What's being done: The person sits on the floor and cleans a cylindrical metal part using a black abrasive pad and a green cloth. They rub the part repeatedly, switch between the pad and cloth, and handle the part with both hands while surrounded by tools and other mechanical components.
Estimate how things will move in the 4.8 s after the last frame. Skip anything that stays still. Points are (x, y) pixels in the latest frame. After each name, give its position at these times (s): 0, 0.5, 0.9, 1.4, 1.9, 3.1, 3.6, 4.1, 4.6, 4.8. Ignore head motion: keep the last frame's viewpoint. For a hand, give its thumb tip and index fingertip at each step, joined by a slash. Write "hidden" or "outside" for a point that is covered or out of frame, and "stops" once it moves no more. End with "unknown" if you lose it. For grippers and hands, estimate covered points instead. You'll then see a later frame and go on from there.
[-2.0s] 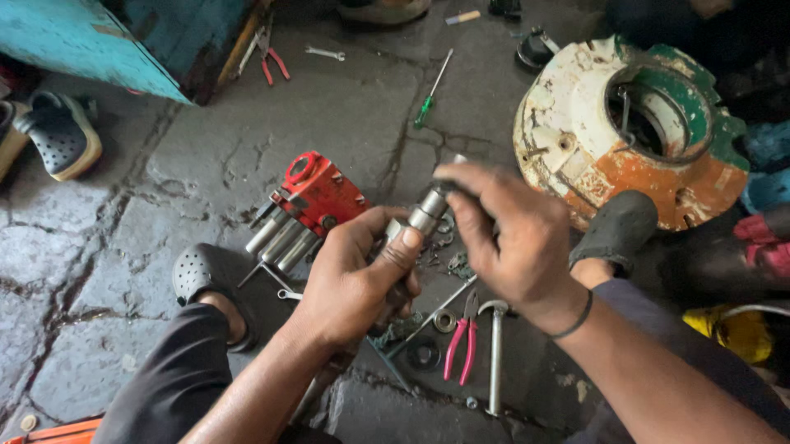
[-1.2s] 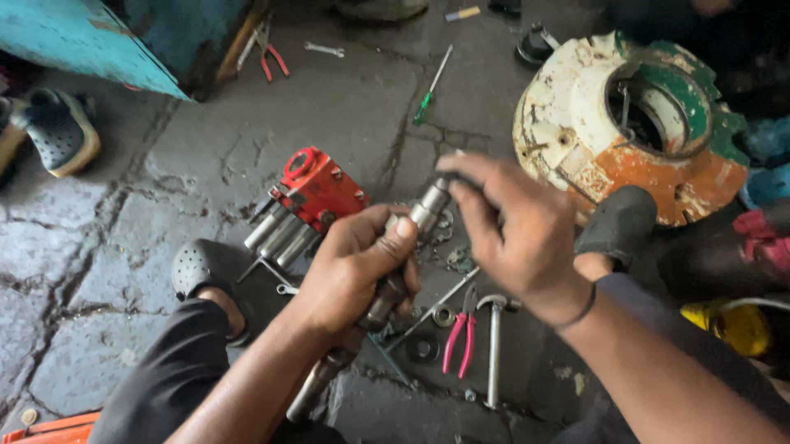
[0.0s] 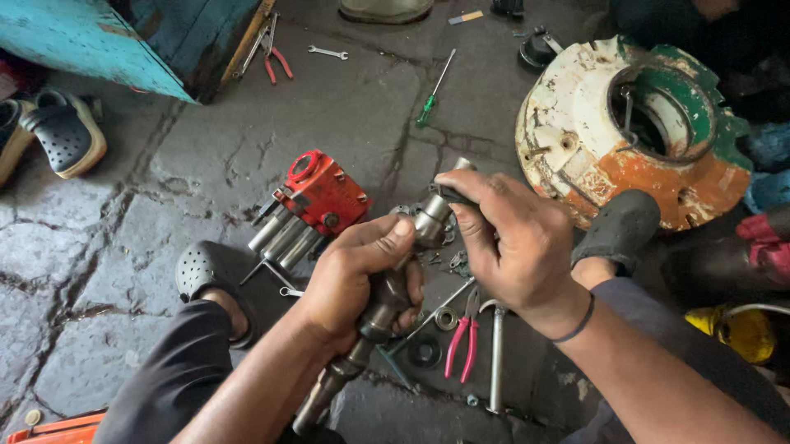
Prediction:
steel crankshaft: (386, 298) (385, 300) (384, 291) (386, 292) (387, 298) (399, 304) (418, 316) (412, 318) (407, 319) (412, 313)
black abrasive pad: (453, 194) (450, 195) (470, 159) (472, 158) (467, 176) (561, 115) (421, 184) (589, 75) (562, 99) (553, 115)
left hand: (404, 213)/(426, 238) (401, 210)/(431, 237) (398, 210)/(429, 231) (400, 207)/(424, 234) (403, 209)/(409, 244) (423, 231)/(454, 259) (451, 268)/(462, 274) (437, 242)/(466, 272) (438, 250)/(469, 269) (444, 250)/(459, 250)
right hand: (452, 188)/(449, 160) (451, 183)/(443, 158) (466, 170)/(464, 152) (473, 157)/(464, 136) (462, 173)/(457, 149) (560, 124)/(552, 121) (421, 190)/(419, 177) (591, 75)/(587, 74) (574, 98)/(556, 100) (561, 117)/(559, 111)

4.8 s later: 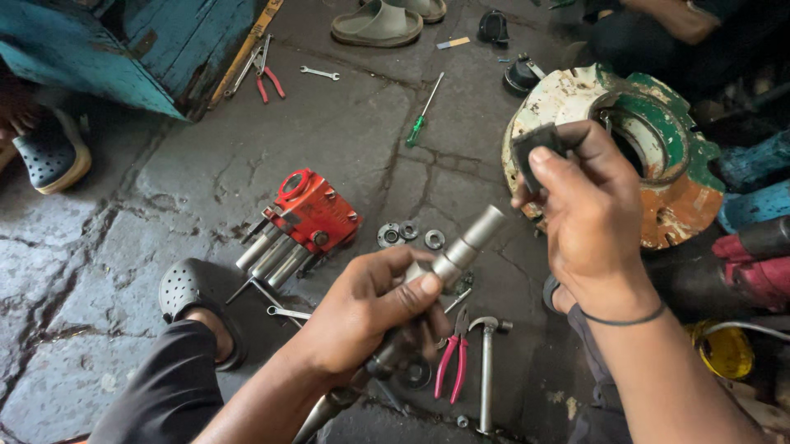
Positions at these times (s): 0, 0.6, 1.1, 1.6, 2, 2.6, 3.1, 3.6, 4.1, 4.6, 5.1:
steel crankshaft: (402, 339) (393, 269) (387, 270) (381, 270) (379, 277) (401, 262) (418, 255) (407, 262) (384, 275) stops
black abrasive pad: (536, 150) (478, 210) (478, 204) (465, 205) (458, 211) (475, 211) (486, 206) (466, 233) (435, 230) (440, 235) (441, 225)
left hand: (434, 277)/(449, 276) (429, 276)/(406, 244) (425, 266)/(403, 232) (423, 270)/(402, 242) (424, 276)/(408, 250) (433, 265)/(414, 244) (436, 266)/(416, 248) (442, 268)/(416, 251) (430, 271)/(408, 261) (419, 268)/(415, 264) (418, 268)/(414, 259)
right hand: (543, 153)/(541, 147) (458, 212)/(464, 190) (458, 203)/(457, 181) (450, 206)/(447, 187) (448, 205)/(447, 183) (454, 207)/(451, 182) (464, 210)/(463, 196) (454, 241)/(449, 209) (433, 228)/(431, 200) (437, 229)/(431, 199) (438, 222)/(430, 193)

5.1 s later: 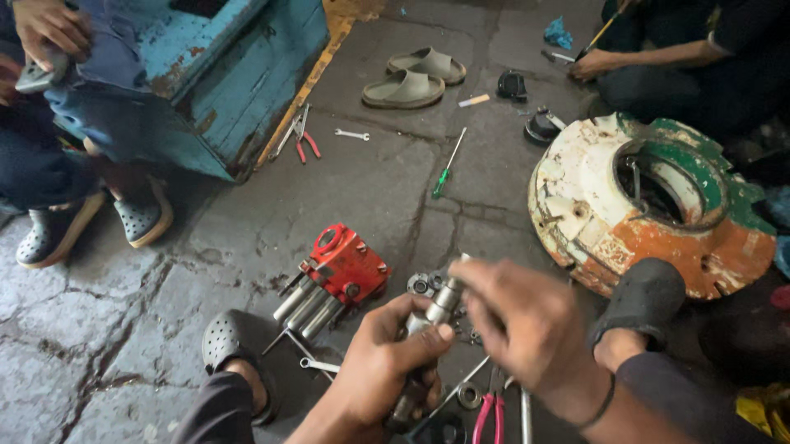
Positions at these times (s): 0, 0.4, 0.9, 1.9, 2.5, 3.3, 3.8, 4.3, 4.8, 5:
steel crankshaft: (420, 339) (416, 335) (417, 341) (415, 333) (417, 340) (406, 331) stops
black abrasive pad: (469, 290) (504, 259) (484, 286) (479, 263) (460, 293) (470, 274) (472, 276) (471, 274) (470, 273) (456, 291)
left hand: (449, 328)/(445, 318) (459, 336)/(434, 304) (464, 339)/(432, 297) (456, 335)/(424, 297) (458, 337)/(426, 290) (454, 323)/(436, 304) (450, 318)/(442, 308) stops
right hand: (466, 287)/(457, 262) (493, 265)/(497, 243) (472, 276)/(471, 255) (472, 269)/(470, 247) (457, 282)/(452, 258) (463, 277)/(457, 255) (469, 279)/(461, 254) (468, 279)/(459, 256) (468, 276)/(458, 252) (456, 287)/(446, 260)

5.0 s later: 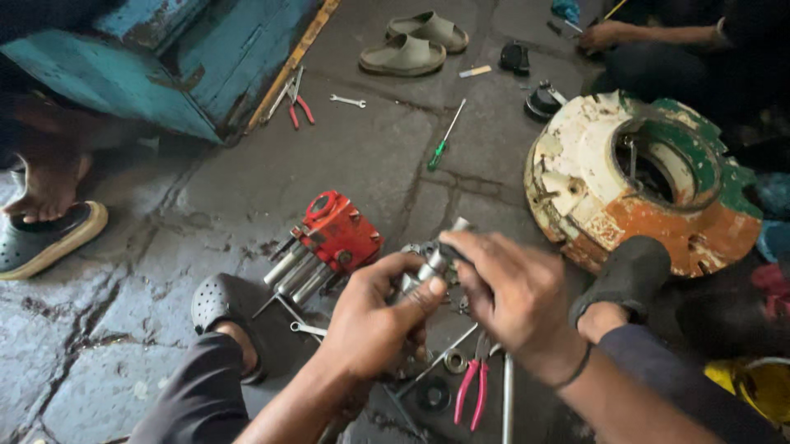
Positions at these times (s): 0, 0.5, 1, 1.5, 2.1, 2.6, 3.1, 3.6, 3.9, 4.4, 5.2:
steel crankshaft: (401, 296) (411, 300) (415, 316) (433, 320) (274, 242) (321, 235) (389, 263) (399, 280) (405, 303) (405, 279) (445, 304)
black abrasive pad: (454, 253) (539, 192) (401, 242) (477, 210) (537, 185) (511, 216) (495, 229) (491, 223) (488, 227) (499, 220) (514, 223)
left hand: (445, 277)/(442, 272) (452, 289)/(445, 283) (447, 313)/(445, 284) (443, 339)/(434, 305) (267, 202)/(259, 205) (344, 218)/(331, 218) (420, 266)/(390, 238) (432, 273)/(423, 265) (435, 278)/(434, 274) (441, 286)/(420, 256) (465, 339)/(454, 319)
right hand: (454, 250)/(446, 221) (529, 194)/(533, 164) (425, 254)/(400, 230) (418, 220)/(406, 200) (543, 194)/(534, 179) (503, 221)/(497, 206) (484, 234)/(496, 230) (481, 224)/(475, 202) (481, 230)/(477, 214) (488, 223)/(483, 211) (490, 245)/(487, 219)

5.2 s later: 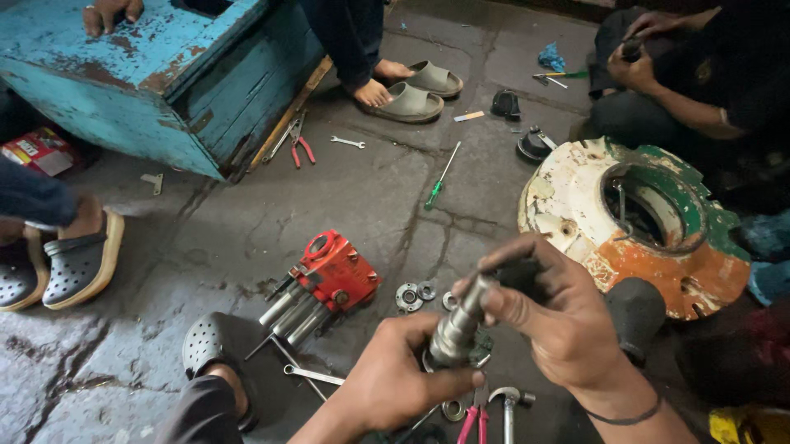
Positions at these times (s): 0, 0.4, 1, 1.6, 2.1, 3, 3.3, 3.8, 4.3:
steel crankshaft: (447, 350) (463, 358) (433, 344) (422, 366) (414, 377) (405, 386) (405, 389) (403, 385) (405, 393)
black abrasive pad: (516, 274) (521, 265) (493, 268) (492, 274) (484, 280) (456, 297) (454, 301) (460, 298) (460, 289)
left hand: (468, 388)/(456, 365) (496, 355)/(510, 382) (452, 333)/(452, 374) (471, 373)/(446, 400) (463, 370)/(446, 393) (455, 367)/(440, 388) (454, 365)/(441, 391) (456, 360)/(441, 387) (409, 285)/(436, 376)
right hand: (493, 295)/(489, 268) (518, 283)/(500, 263) (480, 269)/(481, 251) (478, 271)/(476, 259) (472, 284)/(466, 265) (455, 292)/(443, 268) (453, 297)/(440, 273) (463, 296)/(445, 273) (465, 293)/(447, 271)

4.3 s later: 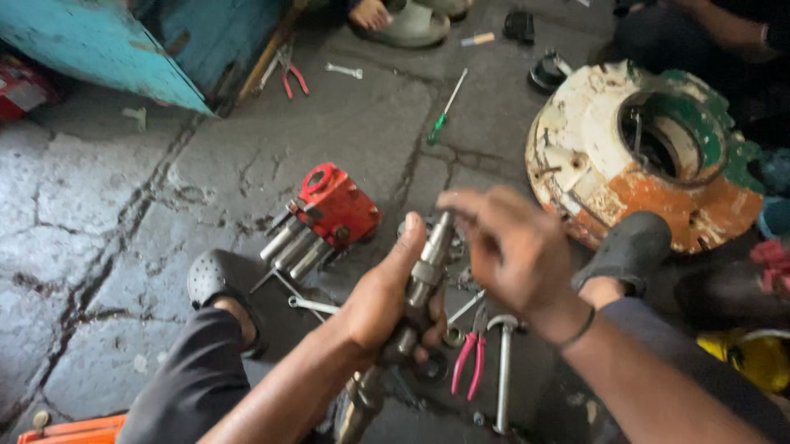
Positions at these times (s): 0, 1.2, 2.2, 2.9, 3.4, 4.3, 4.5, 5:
steel crankshaft: (405, 323) (417, 313) (405, 271) (409, 274) (415, 276) (401, 261) stops
black abrasive pad: (463, 217) (536, 148) (508, 196) (511, 205) (506, 204) (530, 200) (536, 202) (514, 194)
left hand: (408, 215)/(437, 307) (421, 217)/(432, 319) (406, 221)/(420, 284) (412, 222)/(416, 284) (420, 226)/(428, 292) (390, 209)/(406, 280) (391, 206)/(412, 256) (394, 208)/(415, 267)
right hand: (468, 221)/(449, 198) (527, 148)/(517, 139) (516, 197)/(514, 181) (524, 195)/(512, 185) (512, 196)/(514, 192) (542, 184)/(536, 186) (543, 186)/(546, 187) (520, 198)/(531, 193)

